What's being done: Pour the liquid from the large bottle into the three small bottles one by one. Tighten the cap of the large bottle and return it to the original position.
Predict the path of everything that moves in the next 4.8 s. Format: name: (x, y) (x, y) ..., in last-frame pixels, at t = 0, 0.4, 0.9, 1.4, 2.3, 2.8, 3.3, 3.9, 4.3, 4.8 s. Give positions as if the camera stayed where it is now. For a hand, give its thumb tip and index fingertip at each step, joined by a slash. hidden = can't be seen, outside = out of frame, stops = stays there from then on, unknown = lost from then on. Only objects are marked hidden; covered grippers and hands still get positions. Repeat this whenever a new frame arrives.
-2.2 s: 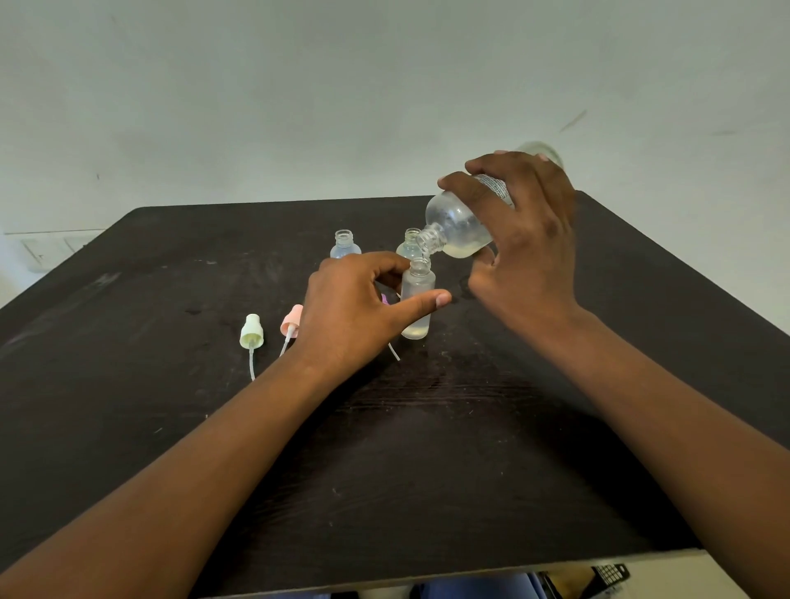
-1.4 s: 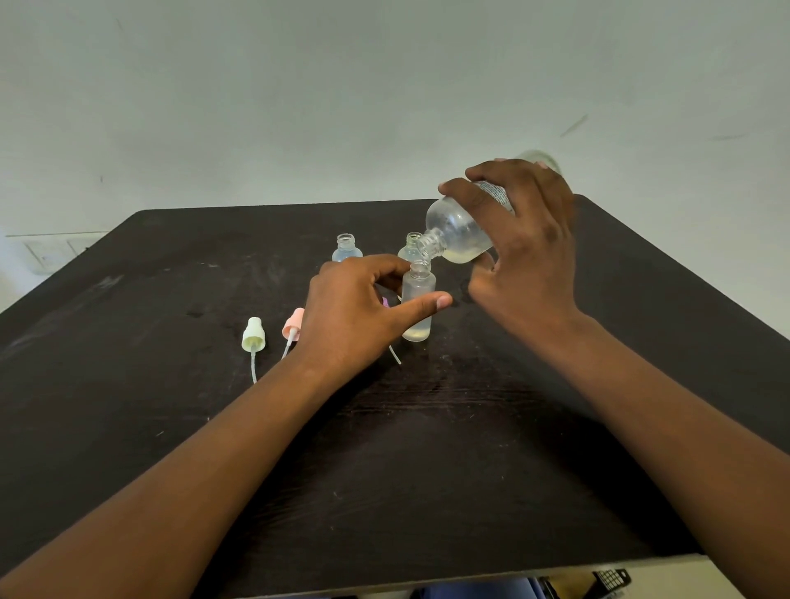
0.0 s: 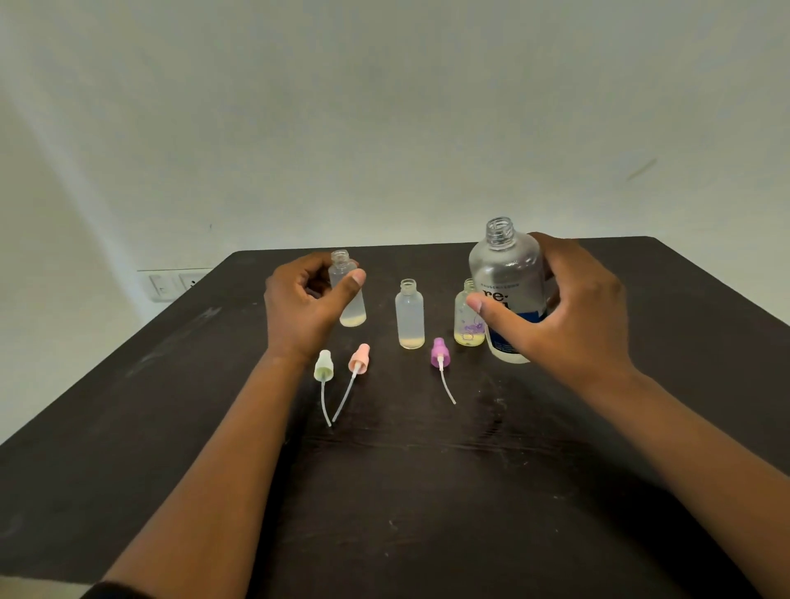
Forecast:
large clear Renu bottle with blue label: (509, 294) (512, 294) (522, 289) (526, 288) (529, 288) (518, 302) (526, 313) (542, 333) stops
small clear plastic bottle: (347, 290) (350, 302) (354, 310) stops
blue bottle cap: hidden hidden hidden hidden hidden (588, 326) (585, 308) (574, 223) (559, 240) (556, 249)
left hand: (355, 269)/(352, 269) (360, 280)/(350, 285) (363, 289)/(355, 293) (352, 259)/(335, 250) (552, 321)/(522, 273) (539, 333)/(504, 277) (547, 346)/(513, 283) (559, 370)/(530, 311) (559, 361)/(531, 307) (557, 365)/(527, 305)
right hand: (476, 295)/(514, 254) (480, 289)/(516, 257) (494, 276)/(527, 250) (499, 271)/(530, 248) (517, 263)/(525, 241) (585, 291)/(580, 276) (582, 319)/(567, 306) (582, 230)/(570, 198) (572, 246)/(559, 221) (558, 259)/(559, 235)

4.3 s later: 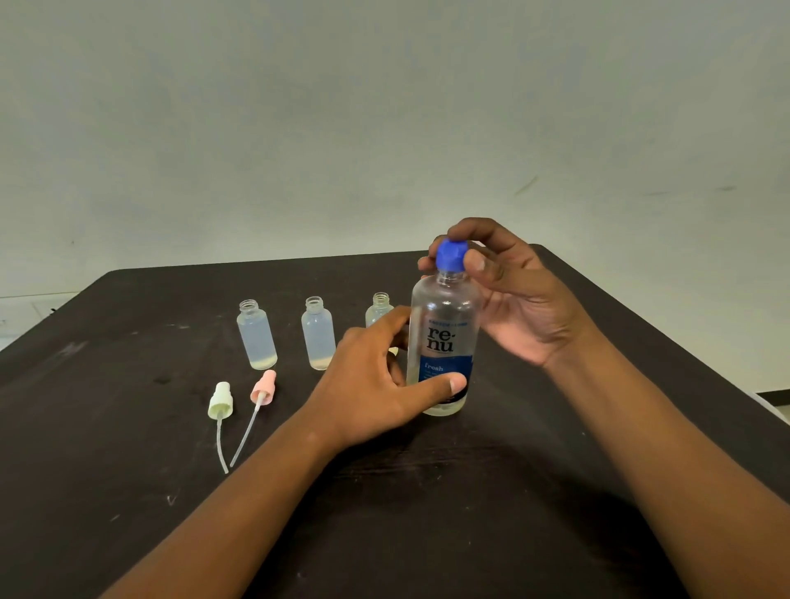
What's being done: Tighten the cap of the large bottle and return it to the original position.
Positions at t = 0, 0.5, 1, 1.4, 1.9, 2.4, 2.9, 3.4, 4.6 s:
blue bottle cap: (452, 256) (450, 264) (451, 268) stops
right hand: (465, 261)/(451, 237) (454, 273)/(454, 250) (455, 276)/(454, 254) (456, 275)/(448, 254) (457, 274)/(451, 256) (447, 284)/(450, 258) (437, 281)/(448, 259) (431, 282)/(439, 260) (430, 277)/(447, 267)

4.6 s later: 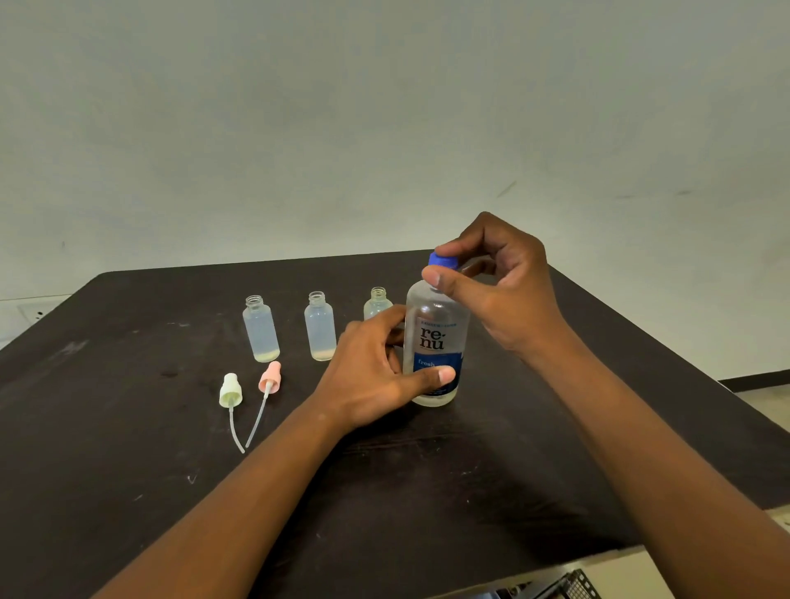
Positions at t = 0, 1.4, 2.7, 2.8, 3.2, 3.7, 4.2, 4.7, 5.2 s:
large clear Renu bottle with blue label: (436, 337) (437, 337) (435, 335) (433, 332) (435, 334) (442, 327) (472, 292) (487, 237) (493, 242)
blue bottle cap: (443, 262) (438, 266) (441, 260) (434, 260) (439, 259) (445, 253) (476, 225) (491, 188) (499, 198)
left hand: (451, 364)/(424, 313) (450, 365)/(426, 314) (450, 360)/(426, 312) (448, 357)/(424, 310) (451, 359)/(427, 311) (450, 360)/(434, 314) (470, 338)/(439, 272) (466, 195)/(487, 216) (468, 195)/(487, 223)
right hand: (427, 269)/(442, 260) (435, 272)/(442, 257) (433, 262)/(440, 253) (442, 263)/(435, 249) (423, 265)/(437, 249) (418, 337)/(449, 275) (454, 292)/(482, 249) (469, 231)/(498, 210) (477, 237)/(506, 221)

